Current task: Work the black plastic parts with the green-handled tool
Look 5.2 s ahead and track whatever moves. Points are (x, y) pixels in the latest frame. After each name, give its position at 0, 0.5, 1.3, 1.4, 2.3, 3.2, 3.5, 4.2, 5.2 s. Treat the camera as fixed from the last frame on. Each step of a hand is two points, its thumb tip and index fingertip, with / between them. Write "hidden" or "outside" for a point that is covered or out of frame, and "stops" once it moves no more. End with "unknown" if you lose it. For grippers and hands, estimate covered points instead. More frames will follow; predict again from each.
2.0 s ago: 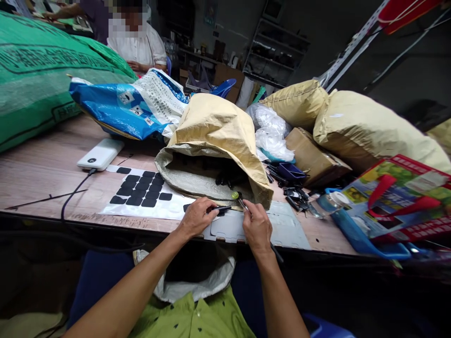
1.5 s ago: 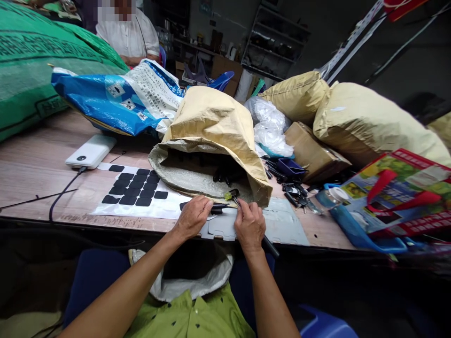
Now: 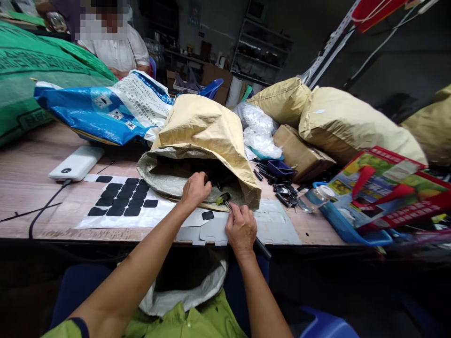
small hammer with green-yellow head and black grip: (242, 223) (242, 223) (235, 234) (236, 234) (242, 220) stops
black plastic part: (206, 179) (209, 194) (205, 214) (204, 214) (207, 211) (214, 238) hidden hidden hidden
black plastic part: hidden hidden hidden hidden hidden hidden hidden (211, 178) (206, 212)
left hand: (209, 182)/(209, 181) (205, 199)/(204, 197) (203, 218)/(202, 218) (203, 219)/(201, 218) (206, 213)/(204, 214) (206, 242)/(204, 248) (182, 266)/(178, 272) (213, 182)/(211, 181) (205, 216)/(205, 212)
right hand: (233, 212)/(231, 203) (233, 212)/(230, 203) (230, 222)/(222, 209) (229, 222)/(222, 210) (233, 207)/(229, 200) stops

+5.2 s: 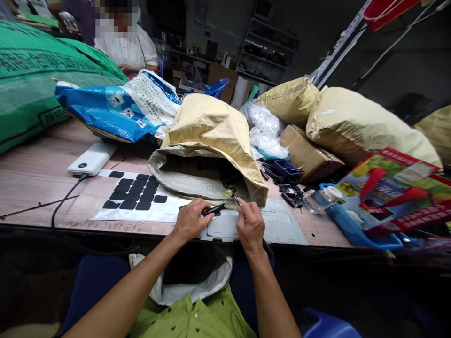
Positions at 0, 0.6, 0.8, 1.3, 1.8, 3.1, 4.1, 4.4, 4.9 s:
small hammer with green-yellow head and black grip: (249, 220) (243, 230) (237, 234) (250, 219) (248, 219) (247, 220) (248, 219) (249, 222) (245, 226)
black plastic part: hidden hidden hidden hidden hidden hidden (218, 187) (213, 206) (215, 208)
left hand: (212, 213)/(212, 209) (211, 213)/(211, 209) (211, 213)/(213, 209) (209, 204)/(211, 210) (208, 202)/(207, 212) (232, 178)/(221, 179) (217, 191)/(215, 187) (212, 210)/(212, 206) (214, 212)/(214, 208)
right hand: (242, 207)/(238, 197) (236, 219)/(228, 207) (230, 222)/(221, 211) (242, 207)/(236, 199) (238, 208)/(235, 199) (238, 209)/(236, 200) (238, 209)/(236, 200) (239, 208)/(237, 200) (241, 213)/(235, 203)

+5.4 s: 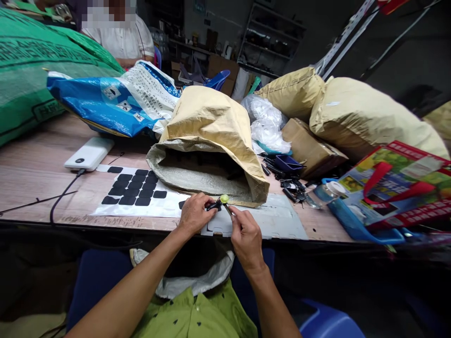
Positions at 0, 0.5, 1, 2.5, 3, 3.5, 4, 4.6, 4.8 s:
small hammer with green-yellow head and black grip: (242, 228) (244, 223) (248, 213) stops
black plastic part: (214, 205) (216, 205) (217, 207) (207, 201) (207, 203) (212, 201) (209, 203) (207, 195) (207, 196)
left hand: (216, 208)/(215, 204) (216, 211)/(214, 206) (213, 212)/(214, 206) (210, 203)/(210, 201) (211, 198)/(211, 201) (214, 205)/(217, 200) (213, 205)/(217, 205) (210, 196)/(214, 187) (209, 196)/(213, 185)
right hand: (236, 216)/(229, 205) (238, 209)/(231, 199) (238, 202)/(235, 195) (216, 200)/(213, 218) (218, 200)/(215, 211) (209, 201)/(209, 194) (212, 200)/(208, 200) (209, 200)/(208, 191) (214, 194)/(209, 189)

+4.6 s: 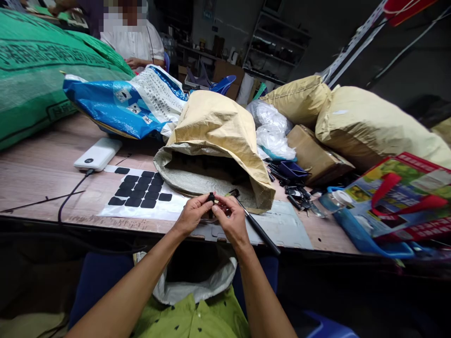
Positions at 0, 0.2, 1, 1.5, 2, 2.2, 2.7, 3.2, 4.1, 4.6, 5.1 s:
black plastic part: (212, 200) (212, 202) (213, 199) (212, 199) (210, 197) (208, 200) (206, 199) (212, 240) hidden hidden hidden
left hand: (215, 202)/(218, 193) (214, 201)/(218, 190) (212, 203)/(207, 182) (215, 206)/(208, 181) (213, 206)/(207, 181) (212, 201)/(207, 182) (211, 199)/(207, 184) (216, 249)/(224, 229) (211, 165)/(203, 160) unknown
right hand: (214, 206)/(213, 196) (219, 200)/(214, 195) (206, 198)/(207, 198) (205, 200)/(207, 198) (205, 196)/(205, 203) (217, 193)/(216, 192) (239, 206)/(239, 201) (239, 206)/(239, 202) (240, 207)/(240, 202) (240, 207)/(240, 198) (239, 206)/(238, 198)

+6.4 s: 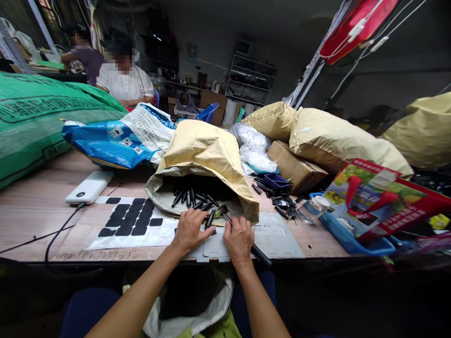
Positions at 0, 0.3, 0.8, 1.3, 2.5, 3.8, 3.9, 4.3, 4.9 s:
small hammer with green-yellow head and black grip: (242, 236) (247, 237) (240, 249) (239, 247) (246, 237) stops
black plastic part: (210, 219) (209, 225) (211, 228) (212, 228) (210, 230) hidden hidden hidden hidden
black plastic part: hidden hidden hidden hidden hidden hidden hidden (194, 203) (209, 231)
left hand: (211, 224)/(209, 216) (209, 229)/(209, 224) (209, 232)/(209, 226) (210, 232)/(210, 227) (205, 235)/(208, 229) (186, 297)/(187, 295) (190, 302)/(191, 300) (197, 206)/(198, 204) (209, 230)/(209, 226)
right hand: (229, 222)/(231, 220) (236, 220)/(235, 220) (231, 232)/(224, 221) (230, 233)/(224, 221) (234, 222)/(231, 216) stops

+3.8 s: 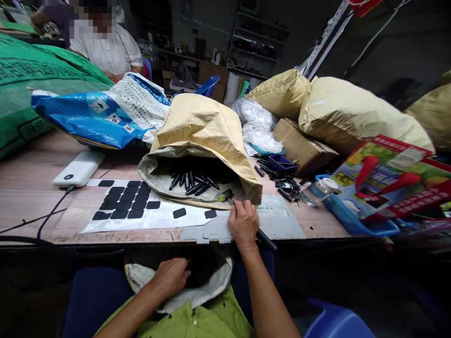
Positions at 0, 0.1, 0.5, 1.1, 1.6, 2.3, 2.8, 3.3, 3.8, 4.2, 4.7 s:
small hammer with green-yellow head and black grip: (247, 220) (247, 220) (247, 219) (246, 220) (245, 225) (234, 233) (246, 220) stops
black plastic part: hidden hidden (193, 185) (209, 214) (207, 212) (206, 212) (207, 212) (209, 211) (209, 213) hidden hidden
left hand: (188, 274)/(189, 271) (192, 278)/(193, 276) (196, 189)/(197, 187) (209, 213)/(209, 209) (210, 214)/(210, 210) (209, 215)/(210, 211) (208, 214)/(209, 210) (208, 209)/(209, 212) (208, 209)/(209, 214) (197, 267)/(199, 270) (210, 213)/(211, 212)
right hand: (235, 207)/(233, 200) (235, 207)/(233, 200) (235, 207)/(233, 200) (234, 207)/(233, 200) (238, 209)/(233, 200) (226, 220)/(218, 209) (235, 205)/(231, 199) stops

